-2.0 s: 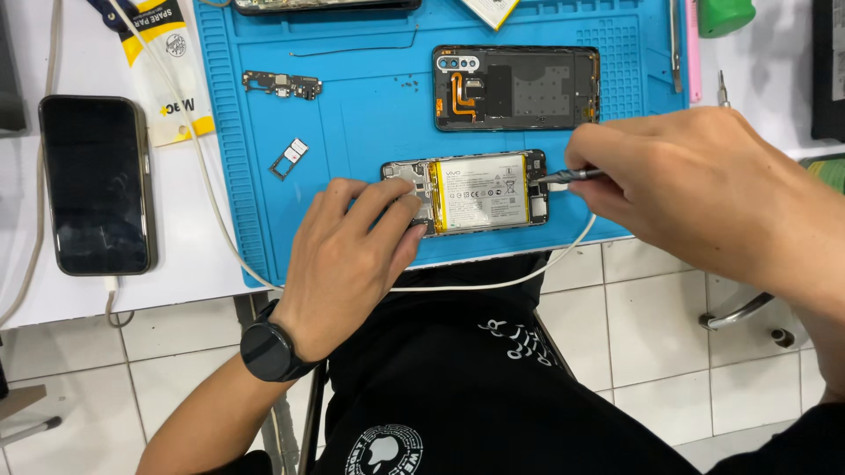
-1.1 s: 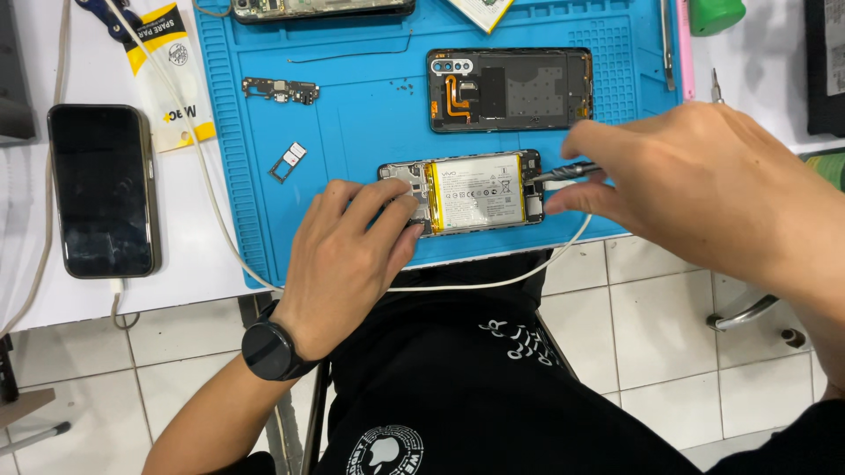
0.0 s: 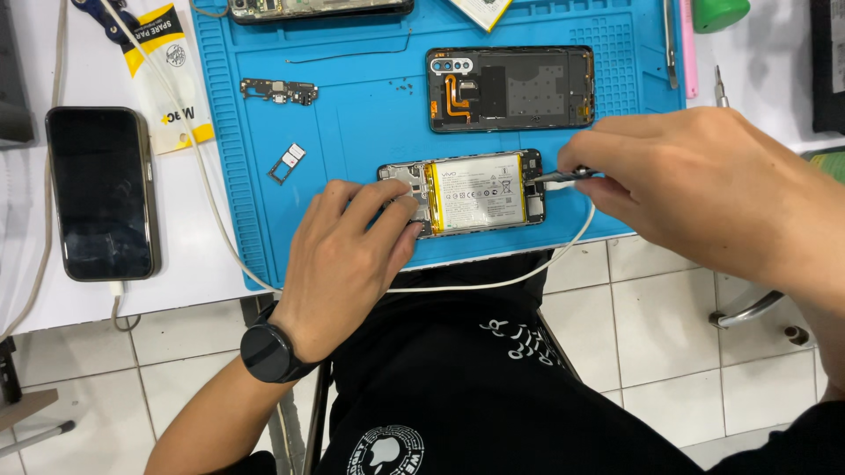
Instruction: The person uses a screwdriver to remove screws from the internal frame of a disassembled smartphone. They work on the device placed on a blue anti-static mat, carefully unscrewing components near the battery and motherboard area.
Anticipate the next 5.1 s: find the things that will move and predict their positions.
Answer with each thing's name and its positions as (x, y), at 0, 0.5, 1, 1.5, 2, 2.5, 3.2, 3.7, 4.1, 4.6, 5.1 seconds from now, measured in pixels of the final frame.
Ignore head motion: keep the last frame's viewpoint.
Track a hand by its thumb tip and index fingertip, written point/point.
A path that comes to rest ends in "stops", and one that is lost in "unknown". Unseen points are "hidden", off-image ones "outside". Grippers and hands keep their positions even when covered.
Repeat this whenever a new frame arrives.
dark metal precision screwdriver: (576, 174) (570, 175) (577, 169) (547, 177) (485, 175) (485, 175) (485, 179) (465, 186) (458, 187) (449, 189) (441, 190)
left hand: (416, 224)/(410, 205) (416, 222)/(409, 202) (417, 223)/(411, 203) (411, 218)/(412, 193) (394, 227)/(421, 187) (393, 229)/(419, 189) (399, 232)/(420, 191) (396, 233)/(419, 189) (391, 226)/(413, 194) (393, 226)/(403, 209) (398, 240)/(404, 210)
right hand: (592, 186)/(583, 171) (579, 183)/(583, 169) (576, 186)/(582, 155) (535, 183)/(542, 167) (475, 178)/(486, 169) (474, 175)/(486, 171) (472, 177)/(483, 173) (462, 191)/(459, 182) (470, 200)/(431, 205) (431, 226)/(496, 187) (463, 196)/(494, 189)

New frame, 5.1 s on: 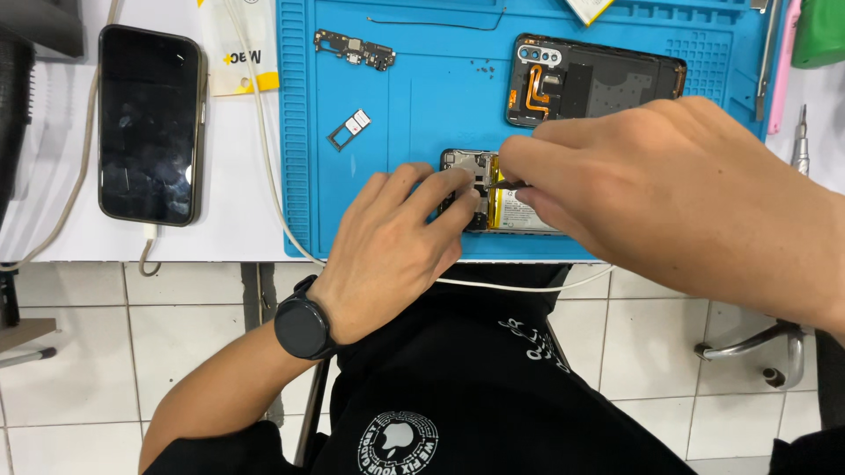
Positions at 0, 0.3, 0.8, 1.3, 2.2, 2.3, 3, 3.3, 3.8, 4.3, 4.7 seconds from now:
dark metal precision screwdriver: (515, 185) (518, 182) (521, 177) (523, 177) (603, 169) (608, 172) (703, 206) (709, 187) (691, 182) (674, 176) (676, 172)
left hand: (449, 228)/(465, 198) (463, 226)/(470, 198) (455, 229)/(470, 194) (458, 234)/(471, 196) (433, 233)/(480, 217) (431, 233)/(478, 218) (453, 252)/(476, 218) (479, 238)/(483, 210) (482, 225)/(482, 202) (480, 219)/(481, 199) (480, 216)/(481, 196)
right hand: (537, 194)/(575, 193) (546, 189)/(567, 185) (504, 196)/(602, 189) (522, 183)/(597, 189) (594, 177)/(609, 167) (602, 179)/(610, 169) (693, 210)/(705, 200) (700, 177)/(720, 183) (649, 183)/(694, 186) (643, 213)/(678, 161) (666, 178)/(664, 150)

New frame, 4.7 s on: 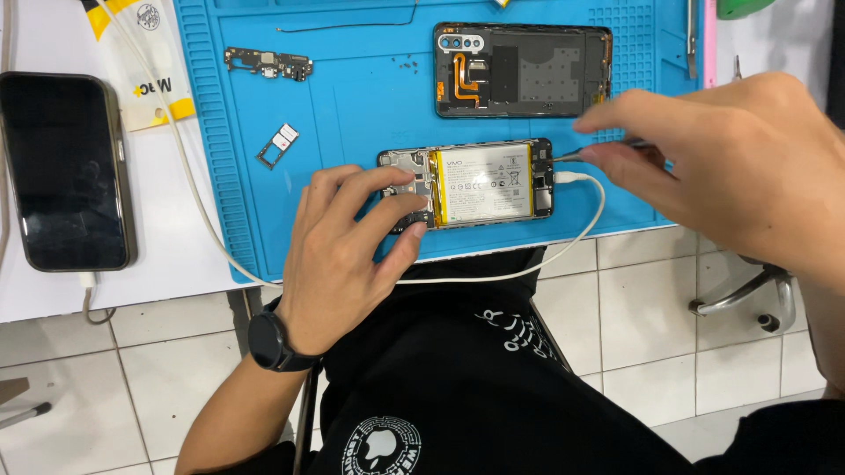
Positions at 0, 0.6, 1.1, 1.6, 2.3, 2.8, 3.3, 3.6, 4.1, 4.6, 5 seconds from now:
dark metal precision screwdriver: (610, 148) (612, 146) (613, 155) (499, 216) (489, 218) (445, 230) (450, 231) (452, 232) (459, 233) (451, 234) hidden
left hand: (420, 219)/(419, 199) (419, 218)/(414, 195) (419, 220)/(413, 188) (416, 254)/(441, 212) (412, 253)/(442, 213) (413, 254)/(441, 215) (414, 256)/(432, 211) (413, 250)/(422, 204) (409, 248)/(418, 203) (408, 248)/(416, 197) (411, 247)/(416, 194)
right hand: (601, 154)/(595, 127) (601, 150)/(602, 130) (599, 160)/(610, 138) (487, 223)/(503, 211) (478, 222)/(499, 214) (463, 240)/(474, 233) (465, 245)/(511, 248) (561, 222)/(521, 246) (489, 241)/(522, 241) (483, 240)/(515, 245) (479, 246)/(502, 252)

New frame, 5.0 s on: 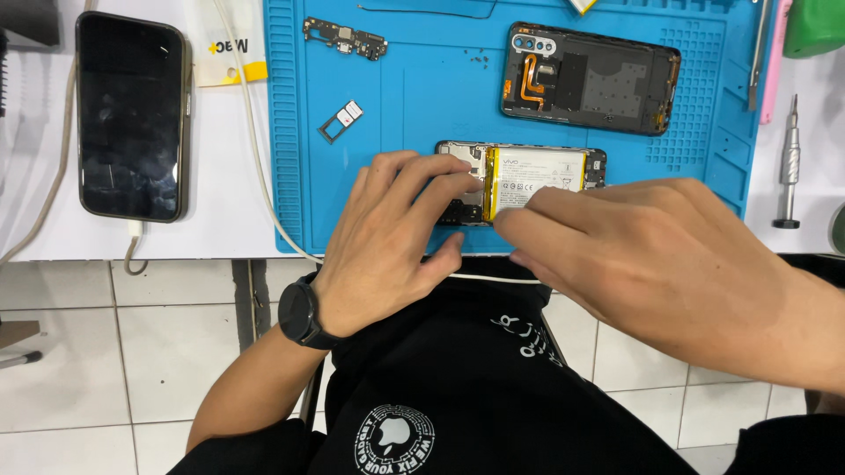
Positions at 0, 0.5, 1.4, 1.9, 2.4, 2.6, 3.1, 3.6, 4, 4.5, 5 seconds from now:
dark metal precision screwdriver: hidden hidden (573, 220) (707, 141) (700, 140) (703, 139) (691, 186) (685, 197) (687, 200) (760, 199) (706, 178)
left hand: (457, 236)/(472, 183) (457, 235)/(474, 184) (464, 230)/(475, 184) (485, 182)/(491, 160) (487, 175)/(489, 157) (485, 170)/(483, 155) (594, 173)/(590, 150) (585, 178)/(574, 179) (582, 182)/(572, 186) (618, 192)/(604, 199) (584, 224)/(625, 175)
right hand: (532, 242)/(555, 250) (587, 224)/(568, 256) (574, 238)/(586, 220) (707, 129)/(730, 135) (701, 133)/(722, 135) (703, 129)/(724, 132) (685, 174)/(720, 181) (673, 186)/(703, 191) (673, 188)/(707, 199) (719, 205)/outside (670, 169)/(771, 124)

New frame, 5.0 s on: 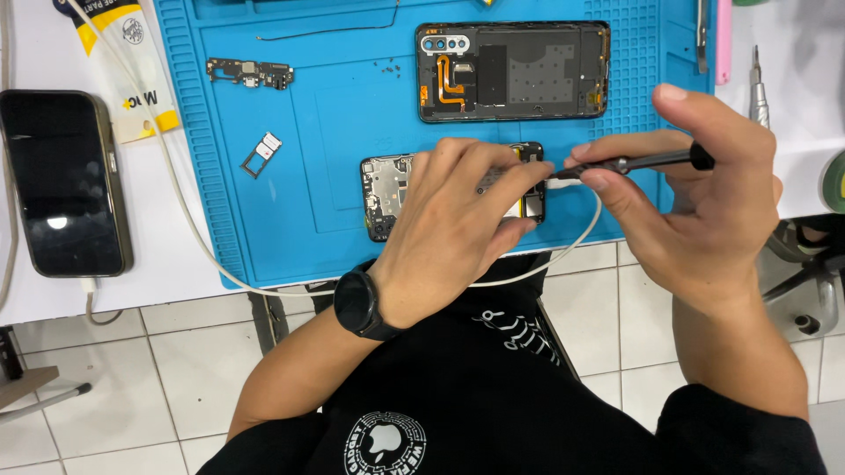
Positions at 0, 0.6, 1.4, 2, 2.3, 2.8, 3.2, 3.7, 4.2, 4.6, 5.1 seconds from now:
dark metal precision screwdriver: (623, 165) (580, 175) (583, 168) (587, 174) (583, 174) (579, 168) (583, 167) (619, 171) (701, 173) (691, 169) (677, 162)
left hand: (524, 222)/(547, 169) (522, 218)/(527, 171) (469, 169)/(489, 143) (503, 79)/(517, 99) (518, 69)/(523, 91) (505, 117)/(494, 140) (508, 146)/(501, 157) (508, 146)/(500, 161) (518, 140)/(510, 176) (516, 139)/(509, 175) (526, 155)/(531, 172)
right hand: (594, 157)/(671, 102) (591, 182)/(587, 123) (566, 166)/(587, 124) (566, 176)/(593, 138) (555, 179)/(584, 142) (566, 172)/(579, 122) (548, 171)/(600, 139) (571, 180)/(656, 116) (666, 169)/(808, 140) (660, 163)/(788, 135) (636, 161)/(734, 95)

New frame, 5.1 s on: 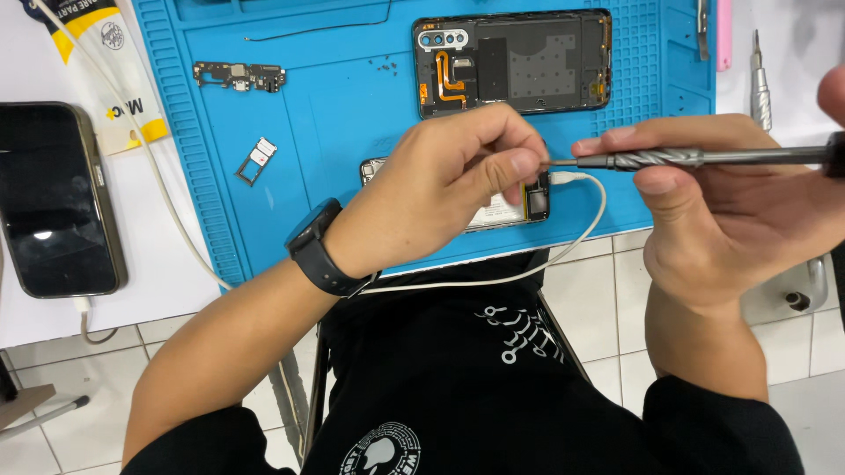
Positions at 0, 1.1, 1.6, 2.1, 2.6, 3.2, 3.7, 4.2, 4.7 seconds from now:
dark metal precision screwdriver: (693, 158) (608, 153) (611, 151) (613, 148) (608, 154) (623, 135) (607, 133) (602, 130) (598, 129)
left hand: (535, 155)/(539, 171) (446, 80)/(473, 55) (425, 168)/(437, 150) (394, 169)/(424, 150) (396, 168)/(422, 148) (393, 175)/(420, 148) (392, 174)/(419, 150) (393, 172)/(419, 146) (378, 164)/(406, 155)
right hand: (651, 159)/(751, 88) (625, 142)/(644, 81) (595, 136)/(642, 92) (593, 139)/(640, 97) (586, 150)/(624, 109) (594, 131)/(670, 78) (576, 128)/(639, 80) (562, 147)/(630, 142) (579, 174)/(603, 116)

